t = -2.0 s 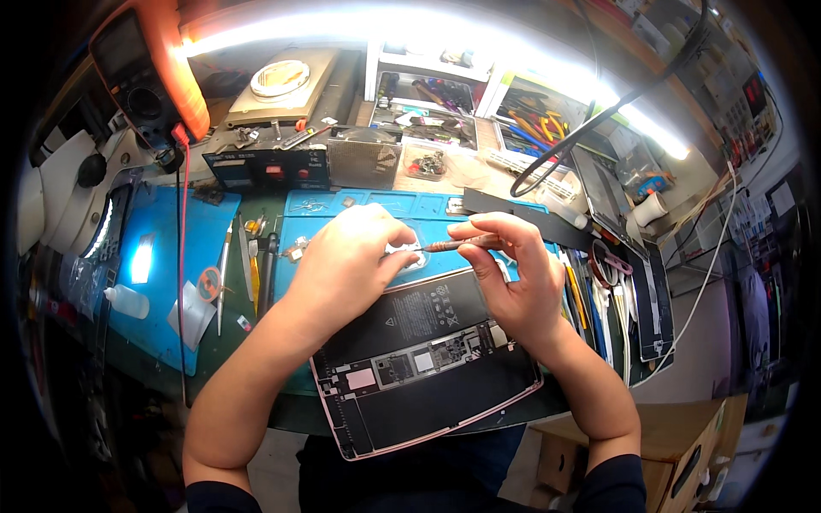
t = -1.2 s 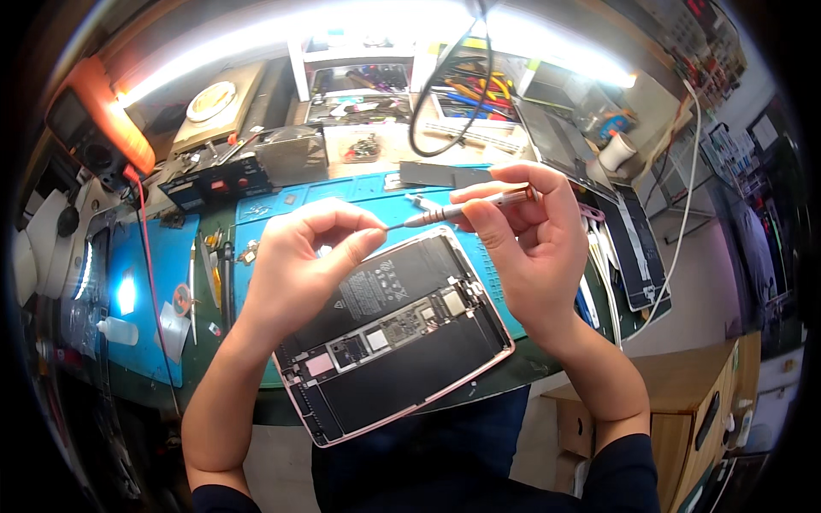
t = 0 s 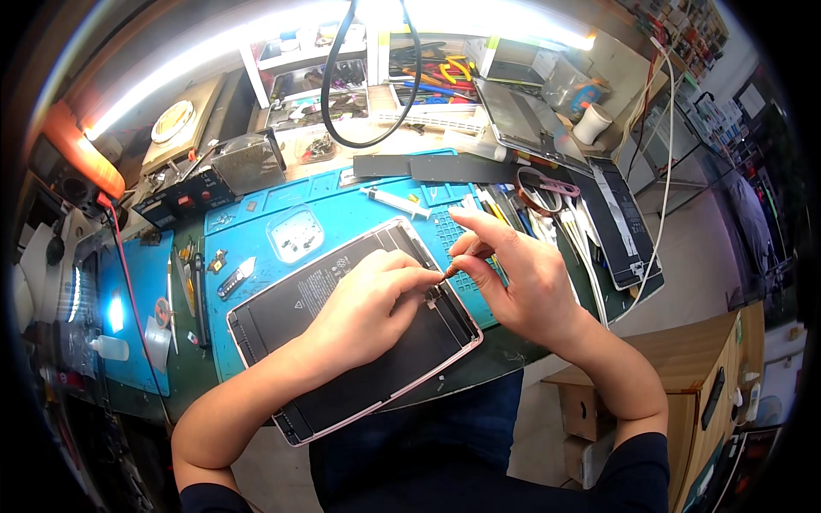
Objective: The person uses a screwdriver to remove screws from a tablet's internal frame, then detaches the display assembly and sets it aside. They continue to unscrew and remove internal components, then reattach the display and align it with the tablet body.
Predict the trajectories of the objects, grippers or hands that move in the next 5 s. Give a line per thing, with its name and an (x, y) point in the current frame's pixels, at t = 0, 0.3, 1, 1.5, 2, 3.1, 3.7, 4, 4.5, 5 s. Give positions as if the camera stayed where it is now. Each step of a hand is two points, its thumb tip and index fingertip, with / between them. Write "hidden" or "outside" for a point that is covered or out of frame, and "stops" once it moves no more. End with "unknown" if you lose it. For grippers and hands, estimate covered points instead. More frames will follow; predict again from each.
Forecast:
precision screwdriver: (467, 260) (461, 262) (458, 259) (455, 261) (492, 241) (453, 338) (460, 347) (460, 349) (458, 340) (425, 264)
left hand: (413, 300)/(435, 280) (415, 298)/(434, 281) (373, 257)/(387, 239) (383, 288)/(399, 265) (401, 286)/(417, 270) (385, 341)/(413, 311) (385, 329)/(425, 304) stops
right hand: (461, 261)/(452, 210) (459, 264)/(443, 218) (449, 265)/(437, 206) (453, 259)/(438, 200) (477, 256)/(493, 179) (453, 333)/(436, 304) (460, 336)/(444, 304) (461, 336)/(442, 302) (459, 329)/(435, 288) (427, 279)/(441, 274)

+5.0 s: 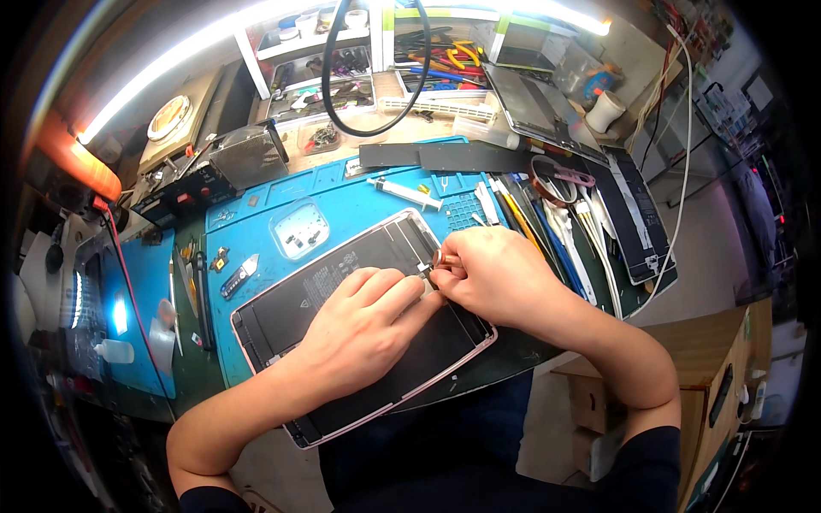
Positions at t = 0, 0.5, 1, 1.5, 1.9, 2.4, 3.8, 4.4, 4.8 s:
precision screwdriver: (437, 258) (446, 236) (452, 228) (449, 236) (448, 240) (446, 236) (480, 327) (443, 320) (449, 324)
left hand: (394, 328)/(440, 293) (399, 326)/(437, 298) (398, 324)/(439, 297) (397, 325)/(438, 297) (399, 324)/(439, 298) (397, 325)/(440, 297) (390, 327)/(437, 296) (378, 321)/(424, 287) (376, 300)/(424, 280)
right hand: (439, 274)/(454, 268) (446, 273)/(462, 270) (446, 275)/(458, 278) (449, 279)/(465, 277) (451, 276)/(468, 276) (449, 277)/(466, 276) (473, 316)/(454, 288) (445, 318)/(431, 277) (423, 291)/(434, 283)

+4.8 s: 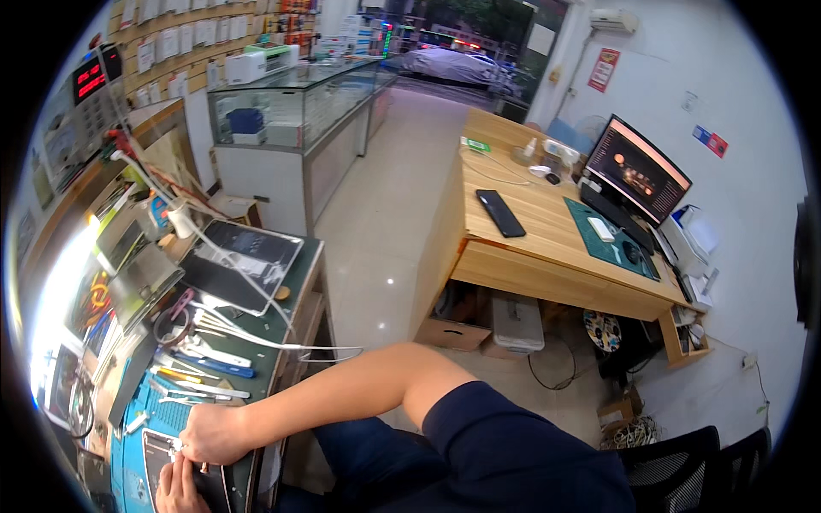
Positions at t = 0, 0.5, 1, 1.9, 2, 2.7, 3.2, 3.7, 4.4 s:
precision screwdriver: (223, 462) (226, 460) (229, 459) (223, 443) (223, 452) (217, 449) hidden hidden hidden
left hand: (188, 488)/(185, 457) (177, 498)/(164, 460) (189, 490)/(162, 447) (184, 487)/(159, 439) (182, 489)/(153, 440) (183, 486)/(158, 440) outside outside (330, 503)/(308, 469)
right hand: (207, 456)/(207, 446) (207, 475)/(194, 458) (224, 461)/(198, 451) (218, 440)/(197, 433) (215, 454)/(196, 443) (210, 450)/(192, 428) (197, 363)/(181, 351) (274, 332)/(264, 318) (343, 407)/(337, 402)

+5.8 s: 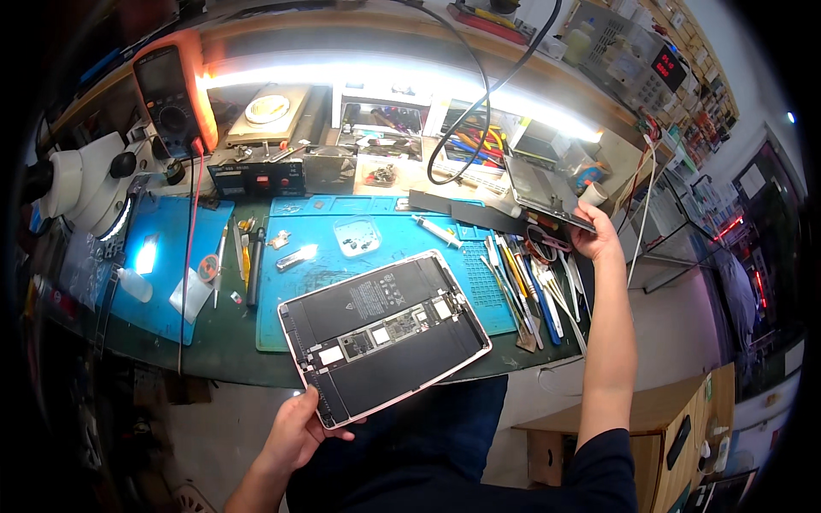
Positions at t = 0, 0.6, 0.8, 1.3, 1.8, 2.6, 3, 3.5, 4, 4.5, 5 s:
open pink tablet body: (382, 333) (394, 365) (423, 358) (428, 359) (436, 352) stops
tablet display assembly: (548, 192) (564, 261) (566, 280) (522, 217) (497, 213) (484, 187) (471, 171) (447, 228) (444, 204) (444, 198) (446, 191)
left hand: (314, 392)/(345, 390) (390, 453)/(398, 427) (437, 439)/(451, 426) (418, 424)/(442, 423) (423, 449)/(439, 445) (396, 245)/(394, 225) (441, 273)/(461, 244) (425, 292)/(447, 279) (425, 285)/(445, 271) (413, 272)/(427, 267) (409, 283)/(424, 274)
right hand: (579, 199)/(576, 206) (596, 295)/(590, 274) (595, 318)/(593, 294) (541, 275)/(541, 274) (530, 266)/(528, 258) (510, 225)/(509, 209) (514, 199)/(507, 185) (484, 272)/(486, 247) (484, 258)/(486, 242) (488, 255)/(491, 237) (498, 251)/(491, 231)

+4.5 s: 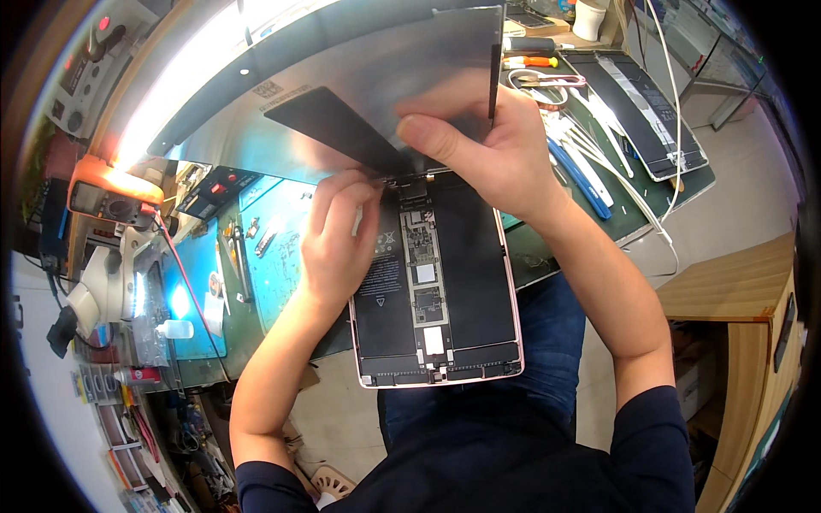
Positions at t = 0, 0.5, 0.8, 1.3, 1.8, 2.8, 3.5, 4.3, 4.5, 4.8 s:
tablet display assembly: (340, 103) (338, 93) (338, 99) (336, 108) (332, 109) (328, 119) (329, 96) (329, 105) (329, 107) (330, 114)
left hand: (370, 196)/(372, 184) (374, 209)/(378, 193) (384, 202)/(383, 195) (392, 210)/(392, 196) (392, 208)/(397, 182) (388, 217)/(417, 184) (393, 207)/(415, 166) (399, 207)/(419, 174) (399, 210)/(422, 175) (391, 216)/(419, 179)
right hand: (400, 138)/(401, 112) (396, 127)/(392, 105) (394, 137)/(398, 111) (397, 145)/(393, 121) (394, 142)/(393, 123) (390, 158)/(387, 129) (394, 118)/(392, 103) (389, 133)/(390, 110) (389, 138)/(391, 113) (389, 153)/(394, 126)

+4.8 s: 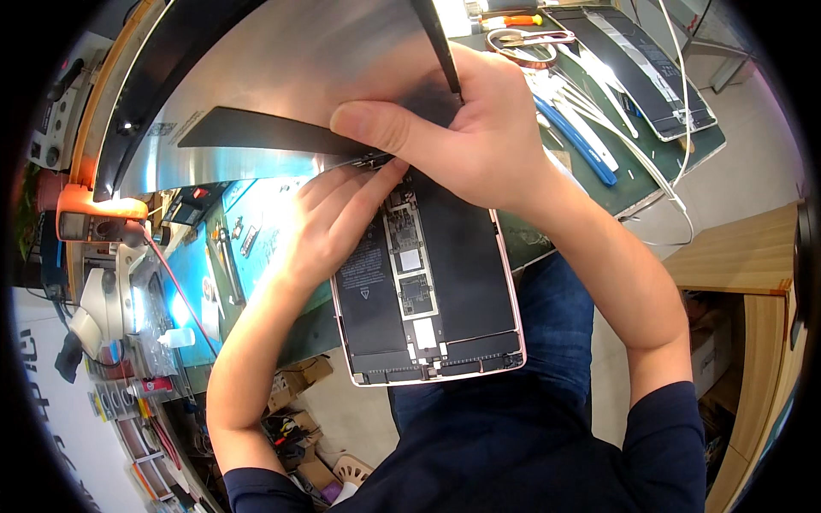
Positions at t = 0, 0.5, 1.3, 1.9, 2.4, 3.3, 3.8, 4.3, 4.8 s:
tablet display assembly: (269, 100) (271, 96) (274, 113) (277, 110) (266, 100) (265, 98) (267, 95) (266, 94) (269, 72)
left hand: (371, 200)/(395, 156) (372, 201)/(401, 159) (369, 204)/(387, 171) (365, 203)/(370, 189) (366, 203)/(368, 185) (361, 200)/(376, 170) (366, 204)/(374, 182) (365, 199)/(379, 170) (366, 193)/(382, 152)
right hand: (338, 131)/(347, 101) (341, 126)/(346, 97) (340, 167)/(344, 121) (340, 164)/(341, 121) (328, 151)/(343, 100) (332, 142)/(348, 106) (328, 132)/(347, 99) (328, 138)/(344, 102) (321, 108)/(336, 82)

